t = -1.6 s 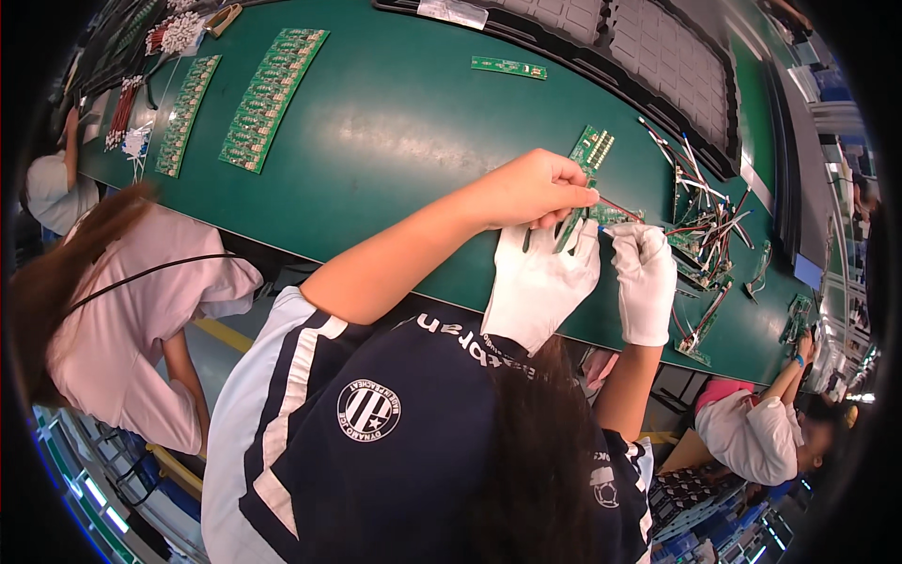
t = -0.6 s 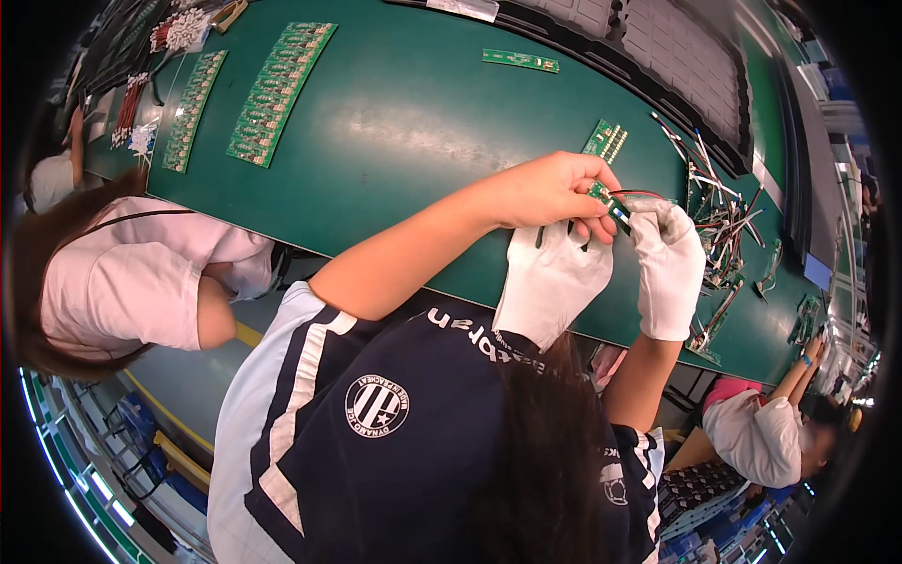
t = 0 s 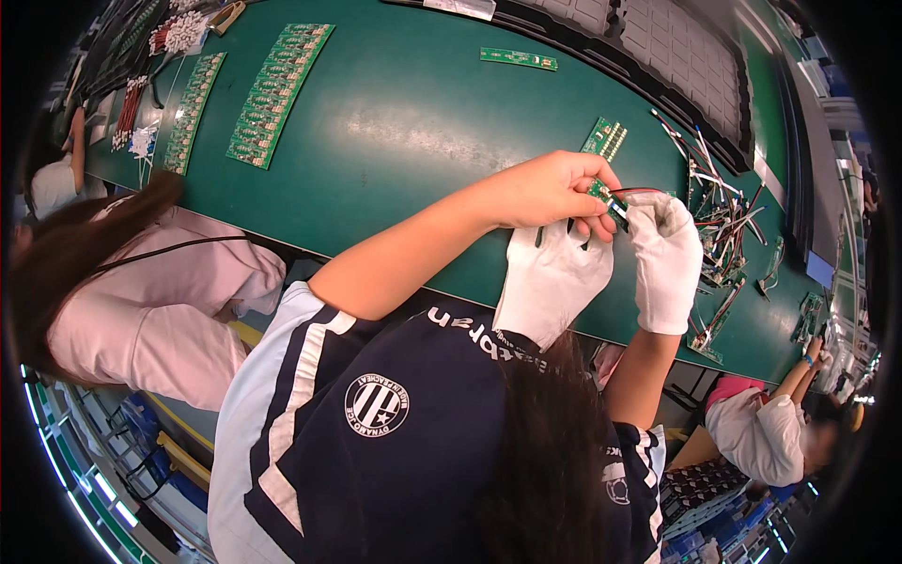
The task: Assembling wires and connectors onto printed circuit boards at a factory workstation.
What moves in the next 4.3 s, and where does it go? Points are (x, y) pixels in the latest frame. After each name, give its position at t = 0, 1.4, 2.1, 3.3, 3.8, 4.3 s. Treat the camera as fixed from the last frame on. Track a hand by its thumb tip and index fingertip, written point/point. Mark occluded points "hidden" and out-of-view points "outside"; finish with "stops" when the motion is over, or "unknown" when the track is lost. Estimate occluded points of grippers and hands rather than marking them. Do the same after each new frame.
narrow green circuit board: (612, 204) (610, 203) (609, 202) (603, 190) (597, 191) (638, 219)
circuit board with red wire and ribbon cable: (638, 197) (638, 196) (638, 196) (631, 187) (629, 184) (668, 208)
left hand: (605, 207)/(617, 199) (602, 203)/(617, 197) (602, 204)/(615, 198) (607, 198)/(605, 192) (601, 196)/(601, 188) (613, 188)/(621, 183)
right hand: (633, 210)/(632, 199) (631, 208)/(631, 194) (626, 210)/(626, 196) (614, 195)/(613, 184) (624, 200)/(624, 185) (675, 221)/(682, 200)

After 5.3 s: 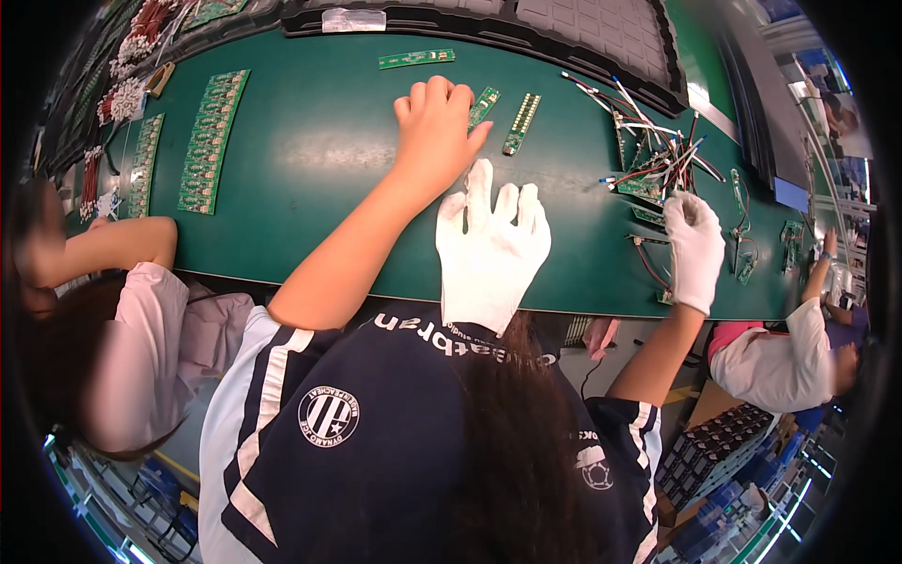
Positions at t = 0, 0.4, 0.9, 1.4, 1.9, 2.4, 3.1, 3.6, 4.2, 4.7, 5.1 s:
narrow green circuit board: (521, 123) (521, 123) (521, 123) (521, 123) (521, 123) (521, 123) (530, 131) (516, 185) (531, 170) (532, 168) (530, 161)
narrow green circuit board: (481, 109) (479, 116) (467, 117) (454, 118) stops
white work glove: hidden hidden hidden (624, 222) (479, 157) (458, 250) stops
circuit board with red wire and ribbon cable: hidden hidden hidden hidden hidden hidden (581, 267) (556, 231) (545, 221) (543, 220) (536, 217)
left hand: (480, 126)/(469, 103) (471, 130)/(463, 114) (524, 155)/(522, 95) (548, 191)/(534, 189) (533, 258)/(515, 243) (497, 112)/(467, 112) (523, 155)/(530, 130) (509, 170)/(512, 148) (523, 184)/(528, 165) (518, 188)/(527, 168) (515, 185)/(518, 165)
right hand: (674, 201)/(680, 197) (710, 174)/(710, 154) (661, 162)/(640, 131) (645, 223)/(609, 199) (718, 170)/(710, 187) (716, 141)/(709, 151) (655, 165)/(619, 143) (566, 185)/(559, 178) (544, 181)/(546, 183) (543, 183)/(548, 187) (538, 175)/(542, 180)

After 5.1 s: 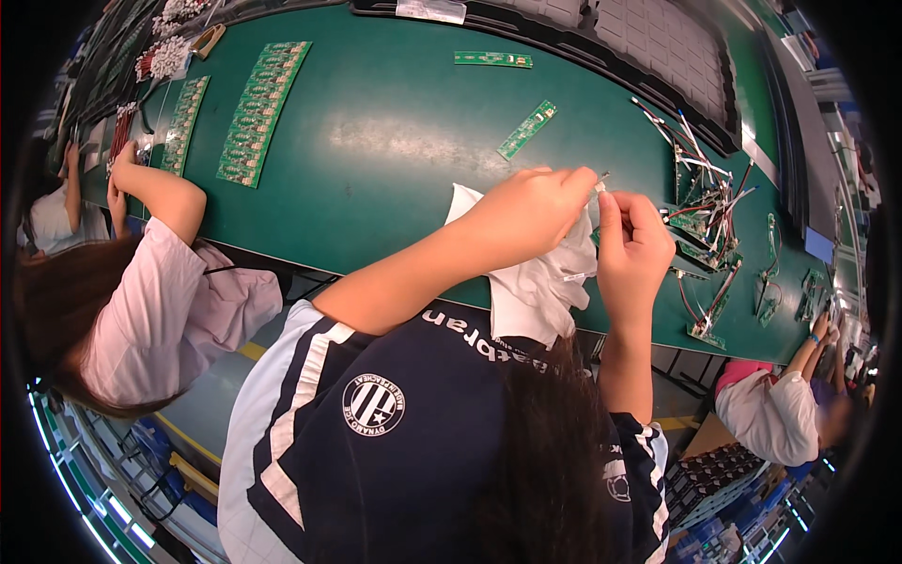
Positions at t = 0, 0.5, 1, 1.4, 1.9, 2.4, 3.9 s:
narrow green circuit board: (598, 183) (597, 193) (575, 209) (580, 228) (580, 201) (598, 200) (599, 207)
circuit board with red wire and ribbon cable: (596, 240) (600, 236) (611, 238) (615, 229) (610, 204) (626, 189) (620, 200)
left hand: (580, 205)/(587, 185) (585, 207)/(593, 207) (584, 174)/(589, 196) (589, 229)/(586, 217) (579, 188)/(575, 173) (589, 193)/(600, 183) (590, 196)/(603, 188)
right hand: (605, 199)/(607, 204) (608, 200)/(605, 207) (661, 264)/(648, 238) (644, 248)/(647, 232) (622, 228)/(623, 228) (619, 221)/(614, 227) (618, 215)/(616, 224)

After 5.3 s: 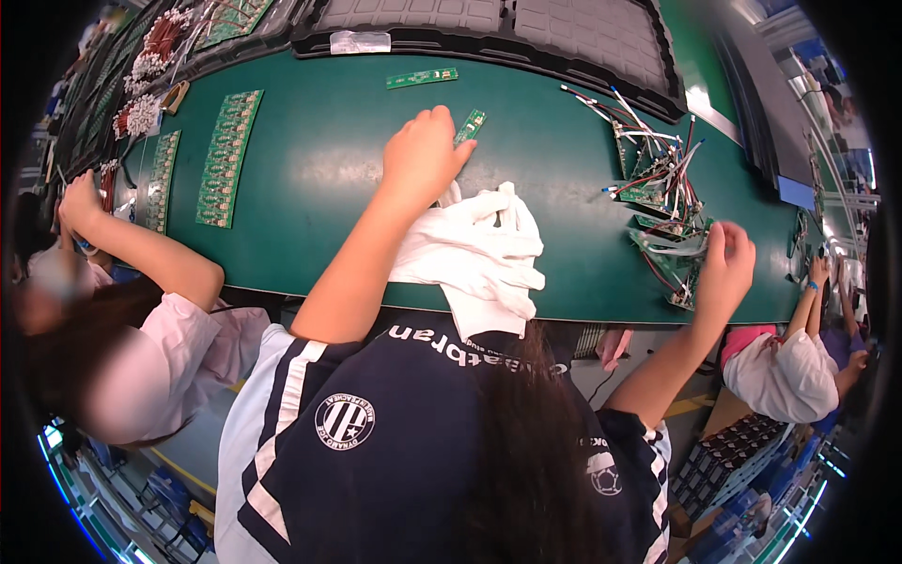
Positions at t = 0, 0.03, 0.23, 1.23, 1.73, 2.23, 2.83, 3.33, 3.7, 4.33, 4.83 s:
narrow green circuit board: (467, 131) (468, 130) (466, 132) (502, 162) (544, 167) (543, 171) (538, 183) (531, 192) (537, 191) (512, 216) (527, 230)
circuit board with red wire and ribbon cable: hidden hidden hidden (619, 233) (636, 203) (642, 205) (635, 198) (629, 192) (635, 198) (618, 194) (602, 194)
left hand: (471, 145)/(443, 135) (471, 145)/(443, 136) (461, 147)/(442, 140) (499, 147)/(524, 155) (527, 179)/(545, 160) (529, 195)/(548, 160) (523, 203)/(533, 185) (518, 212)/(527, 198) (522, 217)/(538, 198) (531, 184)/(526, 211) (536, 218)/(532, 228)
right hand: (718, 226)/(717, 230) (719, 216)/(719, 220) (682, 192)/(690, 200) (621, 181)/(613, 164) (563, 187)/(555, 197) (564, 190)/(568, 192) (553, 202)/(558, 199) (546, 206)/(554, 207) (555, 204)/(564, 205) (582, 221)/(588, 202) (579, 228)/(578, 219)

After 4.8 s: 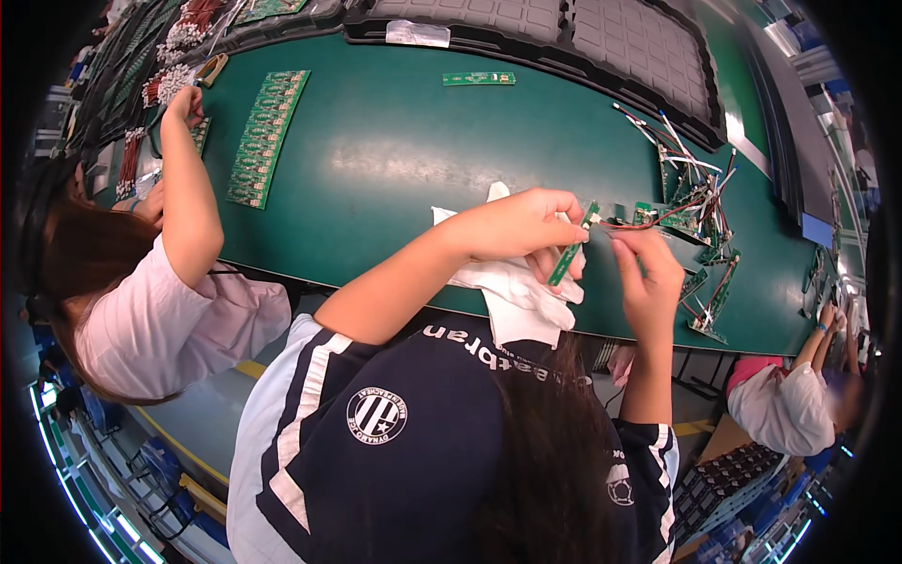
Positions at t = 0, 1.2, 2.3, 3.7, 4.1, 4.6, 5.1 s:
narrow green circuit board: (574, 244) (593, 233) (596, 244) (596, 243) (591, 226) stops
circuit board with red wire and ribbon cable: (644, 216) (609, 193) (629, 201) (643, 197) (633, 191) (632, 188) (627, 195)
left hand: (582, 232)/(575, 241) (589, 239)/(594, 223) (589, 247)/(594, 232) (588, 248)/(595, 234) (591, 237)/(592, 220) (592, 237)/(594, 219) unknown
right hand: (619, 246)/(619, 237) (621, 240)/(618, 243) (642, 238)/(632, 238) (651, 233)/(644, 240) (624, 231)/(627, 242) (620, 231)/(624, 242) unknown

